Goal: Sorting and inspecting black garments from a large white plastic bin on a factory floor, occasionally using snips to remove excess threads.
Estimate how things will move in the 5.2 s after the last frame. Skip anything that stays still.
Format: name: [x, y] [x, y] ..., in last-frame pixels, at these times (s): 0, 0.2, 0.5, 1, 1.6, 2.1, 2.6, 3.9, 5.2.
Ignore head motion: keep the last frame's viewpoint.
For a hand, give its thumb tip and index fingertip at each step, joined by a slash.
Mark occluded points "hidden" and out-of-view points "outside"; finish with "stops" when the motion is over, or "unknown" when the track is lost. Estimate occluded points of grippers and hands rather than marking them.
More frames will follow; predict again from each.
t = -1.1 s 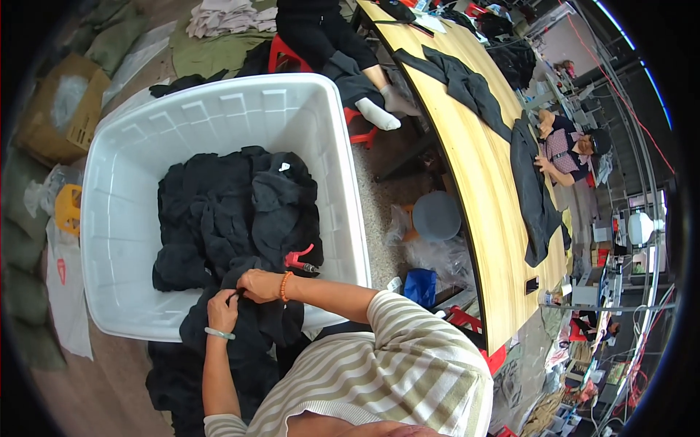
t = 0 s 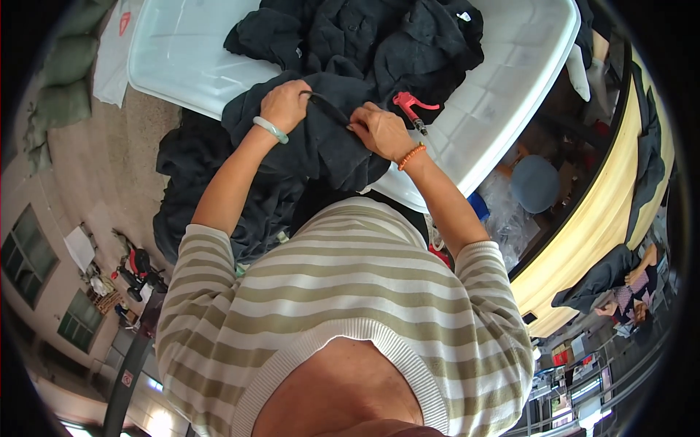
black buttoned garment: [317, 131] [315, 131] [317, 138] [311, 135] [324, 128] [328, 129] [326, 125] [324, 153] hidden
left hand: [310, 97]/[309, 93] [321, 90]/[316, 83] [339, 97]/[331, 83] [330, 74]/[325, 71] [354, 71]/[345, 65] [371, 67]/[365, 66] [388, 85]/[383, 81] [315, 149]/[301, 121] [269, 132]/[247, 105]
right hand: [353, 127]/[357, 123] [358, 132]/[358, 125] [355, 107]/[358, 93] [344, 107]/[338, 95] [363, 89]/[363, 83] [383, 84]/[380, 77] [395, 92]/[395, 77] [360, 159]/[363, 156] [401, 47]/[435, 54]

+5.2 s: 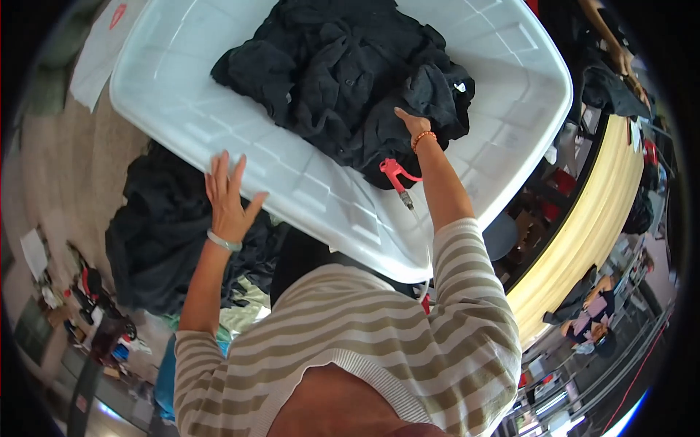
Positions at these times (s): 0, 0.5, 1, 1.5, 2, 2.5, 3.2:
black buttoned garment: [394, 129] [382, 121] [277, 122] [263, 170] [247, 358] [219, 322] [217, 283]
left hand: [261, 195]/[240, 162] [273, 192]/[258, 163] [247, 141]/[233, 127] [145, 174]/[151, 145] unknown
right hand: [392, 109]/[420, 117] [375, 106]/[390, 104] [315, 168]/[313, 123] [369, 227]/[374, 203] [350, 224]/[350, 194] [374, 213]/[372, 142] [309, 158]/[314, 143]

